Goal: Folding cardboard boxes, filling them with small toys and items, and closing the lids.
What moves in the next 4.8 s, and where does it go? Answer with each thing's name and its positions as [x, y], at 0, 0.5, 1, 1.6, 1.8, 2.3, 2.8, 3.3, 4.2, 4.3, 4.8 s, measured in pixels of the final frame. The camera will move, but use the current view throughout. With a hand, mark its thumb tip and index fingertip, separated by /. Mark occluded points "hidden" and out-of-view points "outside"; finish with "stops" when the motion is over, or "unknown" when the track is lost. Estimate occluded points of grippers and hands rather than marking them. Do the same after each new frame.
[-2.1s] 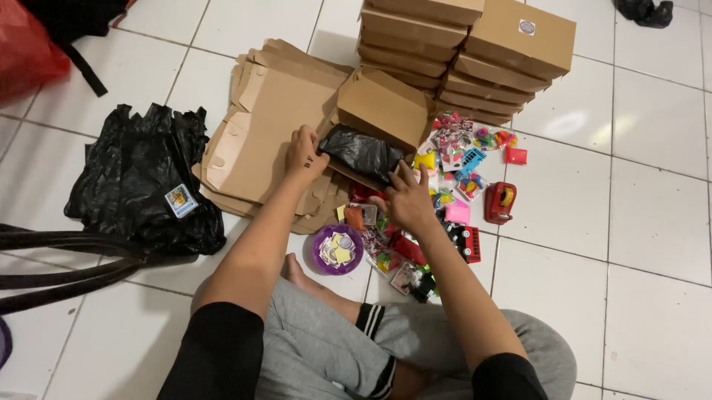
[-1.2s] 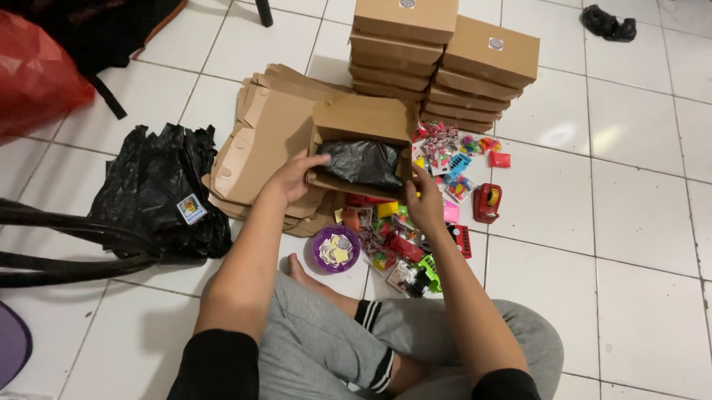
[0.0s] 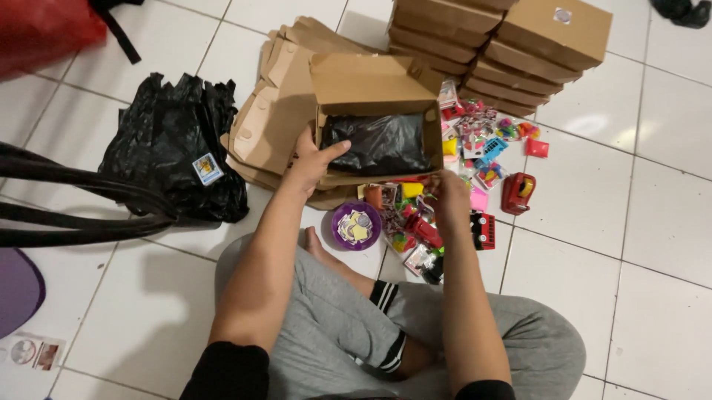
brown cardboard box with lid: [378, 124] [389, 119] [393, 124] [388, 124] [388, 124] [404, 141] [410, 151] [427, 189] [444, 184] [444, 184] [417, 187]
black plastic-wrapped package: [375, 143] [387, 144] [390, 149] [385, 147] [385, 146] [395, 165] [396, 177] [414, 212] stops
small square logo sticker: hidden hidden hidden [368, 212] [385, 207] [408, 171] [407, 175] [418, 211] [419, 211] [419, 211] hidden
left hand: [351, 144]/[329, 119] [362, 150]/[341, 116] [368, 151]/[346, 122] [357, 139]/[340, 120] [358, 137]/[341, 118] [378, 154]/[348, 133] [379, 164]/[358, 144] [398, 192]/[390, 168] [386, 158]/[377, 160] [386, 159]/[376, 161] [353, 148]/[363, 148]
right hand: [441, 170]/[432, 173] [361, 225]/[362, 220] [360, 228]/[361, 226] [378, 210]/[375, 208] [392, 209]/[390, 199] [413, 182]/[412, 174] [425, 185]/[427, 172] [506, 188]/[494, 180] [490, 210]/[505, 184] [489, 212]/[505, 186] [480, 215]/[478, 179]

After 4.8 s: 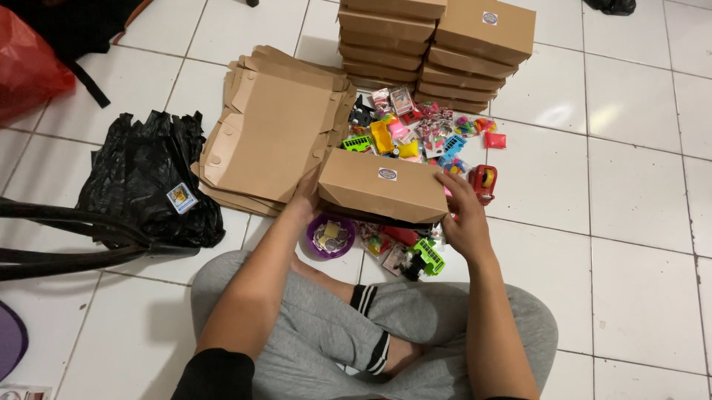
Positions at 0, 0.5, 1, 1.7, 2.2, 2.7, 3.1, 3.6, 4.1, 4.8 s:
brown cardboard box with lid: [384, 189] [390, 186] [382, 185] [394, 169] [390, 168] [389, 168] [382, 170] [381, 165] stops
left hand: [321, 162]/[332, 161] [319, 167]/[332, 161] [313, 162]/[325, 158] [339, 170]/[339, 142] [353, 190]/[349, 157] [348, 189]/[339, 146] [342, 166]/[331, 140] [338, 165]/[331, 145] [336, 162]/[330, 147] [342, 162]/[330, 147]
right hand: [443, 206]/[436, 173] [443, 197]/[442, 167] [437, 201]/[429, 176] [427, 212]/[443, 170] [422, 215]/[432, 175] [421, 215]/[431, 175] [419, 220]/[426, 173] [422, 202]/[438, 180] [423, 196]/[424, 190] [426, 197]/[422, 194]

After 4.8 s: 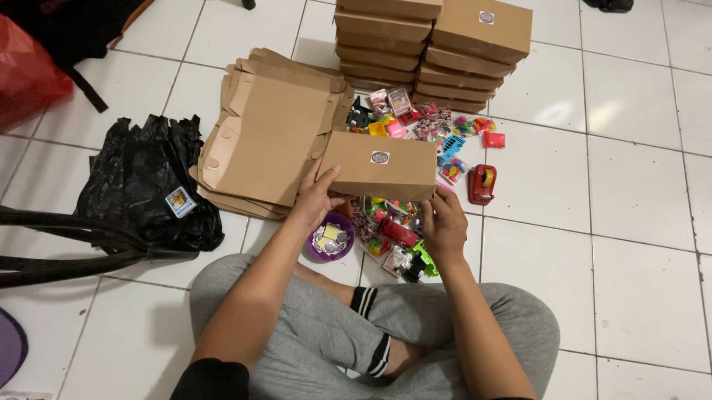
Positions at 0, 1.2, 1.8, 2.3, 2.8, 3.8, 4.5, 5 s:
brown cardboard box with lid: [377, 167] [394, 172] [401, 192] [426, 177] [466, 164] [472, 163] [462, 158] [457, 157]
left hand: [340, 165]/[328, 151] [373, 201]/[340, 151] [373, 198]/[390, 188] [400, 186]/[418, 180] [438, 171]/[458, 166] [441, 172]/[461, 163] [433, 168]/[454, 157] [430, 170]/[450, 157]
right hand: [425, 199]/[421, 197] [428, 201]/[437, 178] [439, 206]/[443, 185] [512, 187]/[513, 188] [479, 198]/[481, 196] [480, 202]/[479, 203] [481, 190]/[481, 196] [480, 189]/[481, 196]

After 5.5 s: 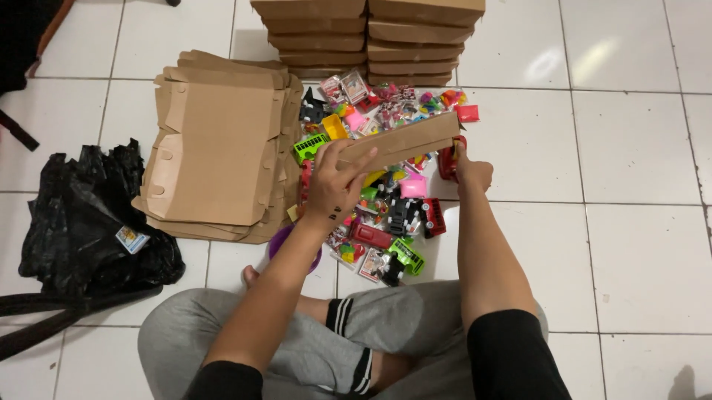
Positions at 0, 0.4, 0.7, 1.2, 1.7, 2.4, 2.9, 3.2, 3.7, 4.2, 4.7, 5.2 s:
brown cardboard box with lid: [397, 141] [390, 137] [393, 142] [365, 160] [355, 173] [342, 177] stops
left hand: [368, 170]/[379, 149] [361, 166]/[371, 145] [363, 168]/[375, 151] [339, 181]/[347, 165] [393, 208]/[377, 162] [436, 170]/[445, 138] [438, 175]/[446, 139] [439, 176]/[447, 141] [437, 173]/[447, 143] [439, 174]/[445, 140] [440, 173]/[445, 138] [452, 150]/[438, 148]
right hand: [459, 143]/[474, 168] [461, 146]/[471, 167] [460, 145]/[474, 165] [459, 169]/[458, 174] [453, 171]/[454, 174] [444, 170]/[443, 171] stops

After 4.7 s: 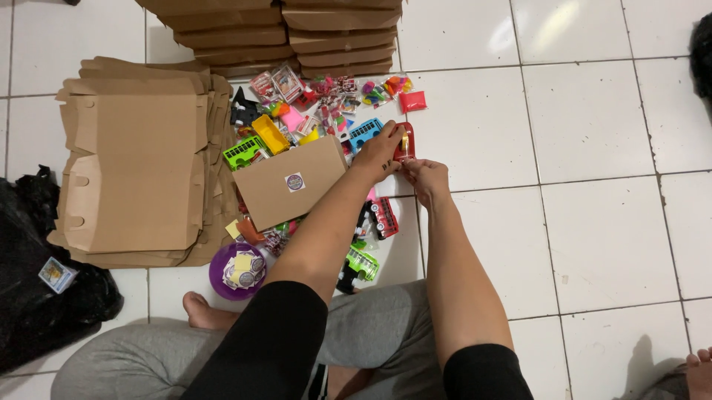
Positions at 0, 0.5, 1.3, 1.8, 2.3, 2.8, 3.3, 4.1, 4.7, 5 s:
left hand: [399, 167]/[401, 128] [411, 140]/[397, 138] [401, 167]/[405, 122] [400, 168]/[407, 128] [404, 167]/[408, 127] [403, 164]/[406, 127] [402, 164]/[401, 120] [382, 158]/[390, 118] stops
right hand: [405, 161]/[405, 163] [404, 160]/[404, 162] [404, 163]/[405, 163] [407, 162]/[408, 164] [407, 162]/[408, 164] [406, 164]/[408, 165] [412, 147]/[418, 153] [403, 136]/[409, 138] [405, 129]/[414, 129] [406, 141]/[415, 141]

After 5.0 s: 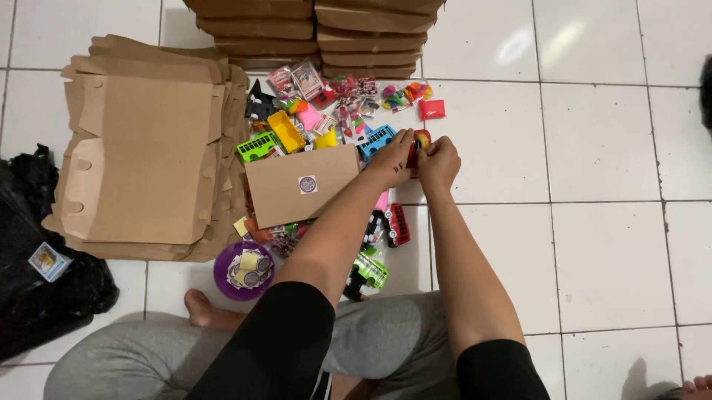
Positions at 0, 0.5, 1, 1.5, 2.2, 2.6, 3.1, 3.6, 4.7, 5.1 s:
brown cardboard box with lid: [303, 186] [303, 186] [303, 186] [303, 186] [303, 186] [303, 186] [303, 186] [303, 186] [322, 188] [307, 194]
left hand: [404, 172]/[410, 130] [412, 173]/[418, 136] [412, 172]/[420, 136] [406, 173]/[423, 135] [421, 172]/[427, 136] [420, 171]/[424, 136] [422, 170]/[424, 134] [333, 182]/[330, 143] [281, 206]/[260, 188] [262, 217]/[234, 175]
right hand: [421, 154]/[431, 155] [422, 152]/[433, 154] [421, 153]/[432, 155] [423, 153]/[434, 152] [427, 171]/[425, 176] [427, 174]/[426, 177] [428, 180]/[427, 182] [440, 178]/[440, 176] [367, 195]/[381, 184] [378, 199]/[388, 192]

